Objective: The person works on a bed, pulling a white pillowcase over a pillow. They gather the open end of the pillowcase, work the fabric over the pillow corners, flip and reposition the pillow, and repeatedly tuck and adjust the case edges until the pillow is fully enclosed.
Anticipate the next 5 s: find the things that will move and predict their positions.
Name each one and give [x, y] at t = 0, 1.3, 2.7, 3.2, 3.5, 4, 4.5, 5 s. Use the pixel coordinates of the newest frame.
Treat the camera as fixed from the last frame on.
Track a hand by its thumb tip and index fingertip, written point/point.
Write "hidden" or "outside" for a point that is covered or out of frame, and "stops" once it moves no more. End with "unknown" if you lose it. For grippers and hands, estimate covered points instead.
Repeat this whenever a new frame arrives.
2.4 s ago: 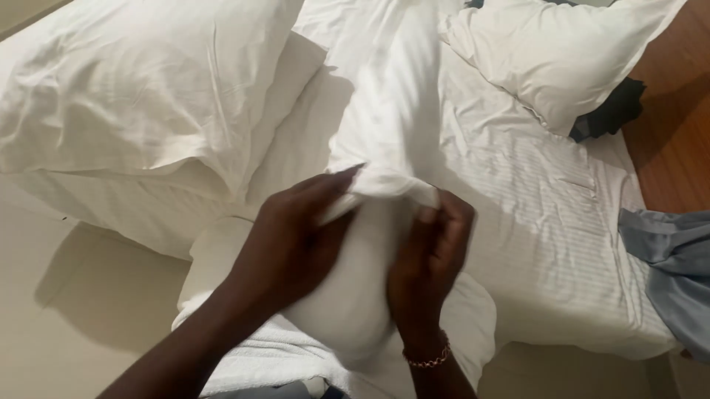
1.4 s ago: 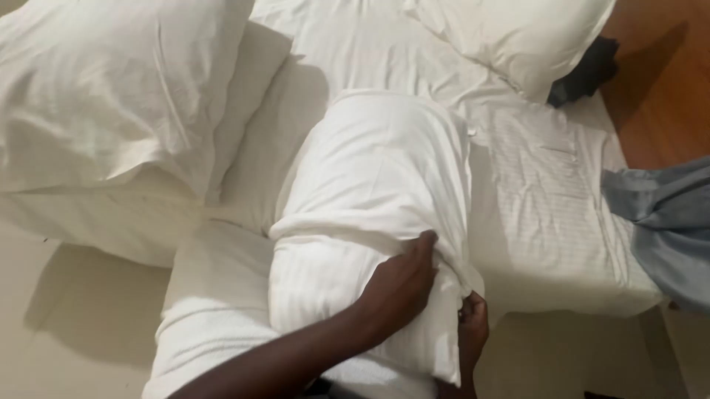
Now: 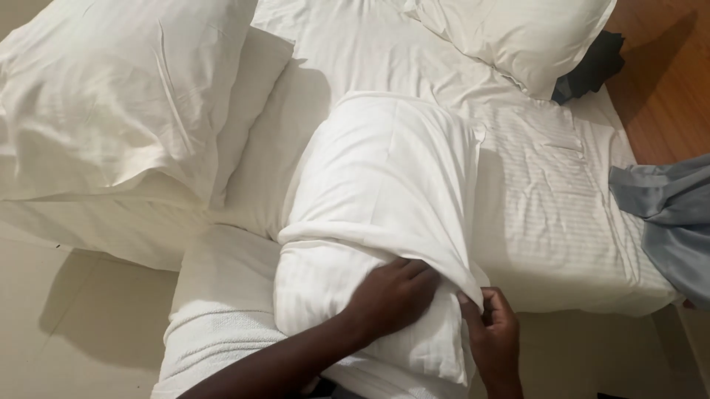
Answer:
white pillowcase: [390, 177] [386, 184] [380, 188] [377, 185] [378, 184] [376, 183] [366, 184] [357, 191]
white striped pillow: [333, 286] [333, 287] [377, 320] [363, 318] [360, 310] [341, 308] [323, 297] [297, 320]
left hand: [422, 292]/[422, 283] [437, 306]/[426, 301] [375, 274]/[363, 266] [362, 272]/[350, 273] [341, 263]/[330, 265] [325, 258]/[318, 250] [278, 228]/[279, 246] [239, 278]/[249, 299]
right hand: [463, 296]/[464, 300] [458, 323]/[464, 310] [418, 289]/[420, 290] [385, 276]/[387, 276] [378, 272]/[384, 276] [348, 270]/[355, 267] [353, 257]/[357, 253] [322, 284]/[325, 285]

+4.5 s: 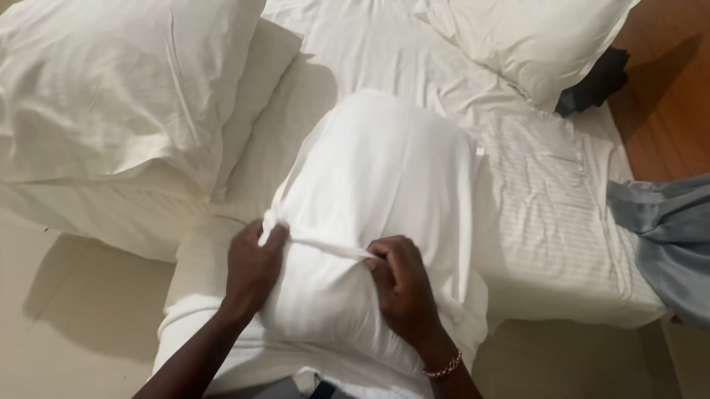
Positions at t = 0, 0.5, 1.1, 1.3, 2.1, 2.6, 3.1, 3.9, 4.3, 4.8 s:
white pillowcase: [383, 188] [373, 194] [368, 193] [370, 194] [373, 205] [375, 198] [404, 102] [336, 161] [336, 170] [339, 178]
white striped pillow: [333, 299] [306, 320] [299, 327] [301, 331] [397, 341] [396, 341] [398, 239] [306, 279] [300, 283] [299, 291]
left hand: [291, 227]/[289, 244] [248, 274]/[256, 296] [257, 272]/[250, 240] [265, 278]/[273, 256] [262, 299]/[258, 286] [260, 278]/[266, 268] [383, 166]/[391, 143] [415, 269]/[419, 251] [395, 272]/[396, 264] [403, 292]/[408, 283]
right hand: [367, 261]/[371, 258] [334, 287]/[336, 287] [325, 293]/[336, 296] [324, 293]/[340, 298] [286, 306]/[293, 302] [272, 360]/[288, 280] [366, 227]/[423, 184] [450, 338]/[447, 307] [435, 286]/[431, 267] [434, 300]/[440, 290]

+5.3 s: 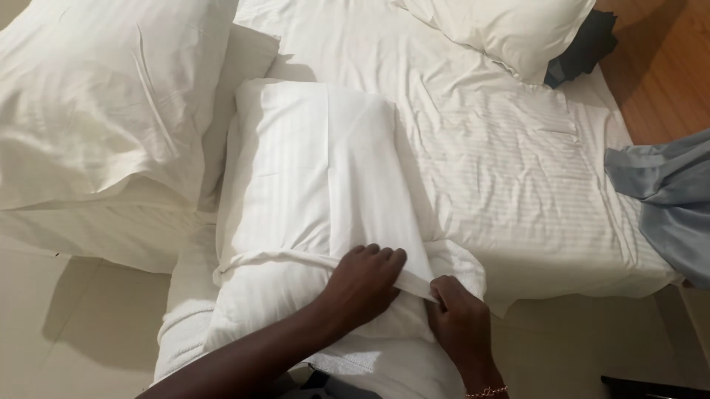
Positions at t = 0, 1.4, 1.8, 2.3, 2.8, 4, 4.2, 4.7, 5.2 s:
white pillowcase: [322, 177] [315, 179] [315, 181] [311, 187] [312, 190] [304, 195] [310, 198] [307, 194] [302, 165]
white striped pillow: [288, 294] [344, 313] [330, 318] [315, 319] [271, 321] [306, 319] [320, 319] hidden hidden
left hand: [395, 288]/[392, 271] [340, 290]/[339, 276] [327, 285]/[322, 275] [274, 300]/[269, 284] [244, 304]/[240, 290] [228, 334]/[222, 303] [231, 331]/[224, 302] [215, 285]/[198, 289] [329, 256]/[314, 252]
right hand: [426, 294]/[436, 291] [383, 299]/[382, 290] [355, 296]/[358, 276] [358, 301]/[359, 297] [288, 303]/[282, 292] [385, 288]/[379, 283] [421, 284]/[433, 265] [423, 306]/[429, 279] [343, 254]/[372, 200]

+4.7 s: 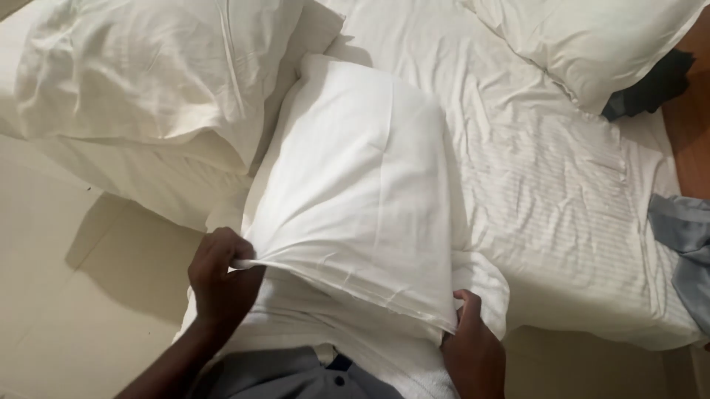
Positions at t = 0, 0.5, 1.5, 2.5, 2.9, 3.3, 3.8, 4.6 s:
white pillowcase: [361, 186] [381, 159] [366, 174] [354, 185] [356, 191] [357, 194] [363, 196] [356, 196]
left hand: [260, 259]/[246, 260] [397, 258]/[388, 251] [291, 276]/[281, 255] [243, 254]/[219, 250] [243, 255]/[227, 249] [225, 250]/[210, 246] [241, 285]/[216, 278] [209, 245]/[209, 253]
right hand: [451, 320]/[462, 295] [396, 255]/[442, 208] [399, 264]/[414, 205] [312, 325]/[322, 312] [326, 336]/[332, 319] [402, 354]/[399, 332] [464, 362]/[471, 334] [470, 351]/[474, 330]

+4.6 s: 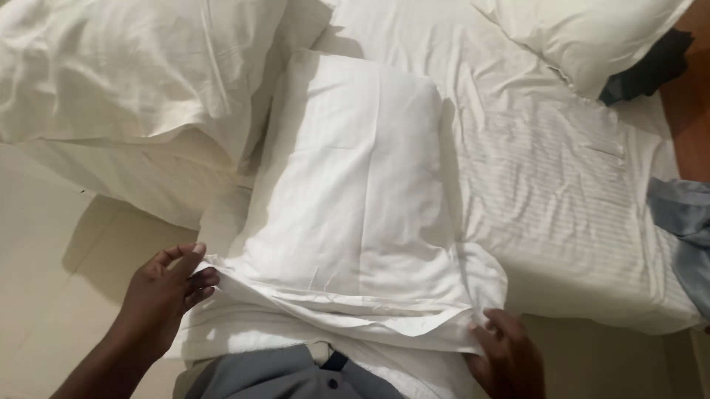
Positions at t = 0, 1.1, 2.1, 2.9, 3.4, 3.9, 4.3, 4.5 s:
white pillowcase: [349, 188] [350, 190] [352, 189] [371, 190] [388, 166] [390, 170] [385, 152] [387, 153]
left hand: [199, 244]/[200, 252] [278, 324]/[276, 293] [268, 306]/[271, 287] [320, 180]/[275, 173] [359, 97]/[350, 87] [383, 101]/[375, 86] [375, 128]/[367, 102] [366, 135]/[362, 105]
right hand: [470, 342]/[474, 322] [445, 336]/[446, 318] [437, 304]/[444, 301] [395, 206]/[426, 182] [470, 186]/[484, 191] [357, 216]/[373, 207] [370, 127]/[375, 124] [353, 119]/[369, 99]

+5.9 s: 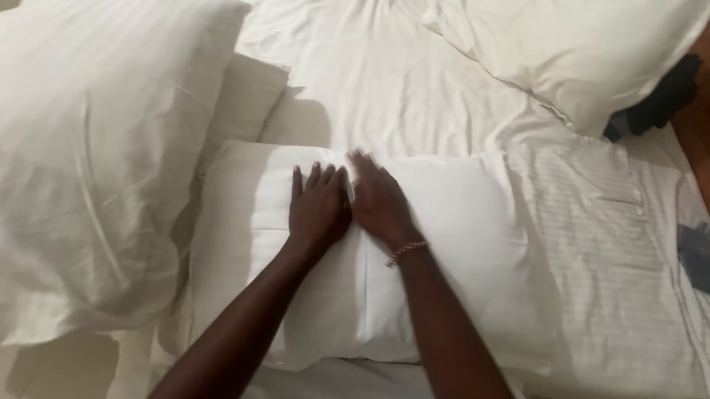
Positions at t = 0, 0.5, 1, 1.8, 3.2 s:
left hand: [337, 192]/[331, 165] [301, 189]/[286, 168] [288, 198]/[269, 172] [313, 283]/[291, 245] [267, 285]/[235, 248]
right hand: [369, 177]/[367, 150] [387, 188]/[414, 170] [449, 204]/[475, 193] [293, 260]/[301, 232] [488, 262]/[504, 240]

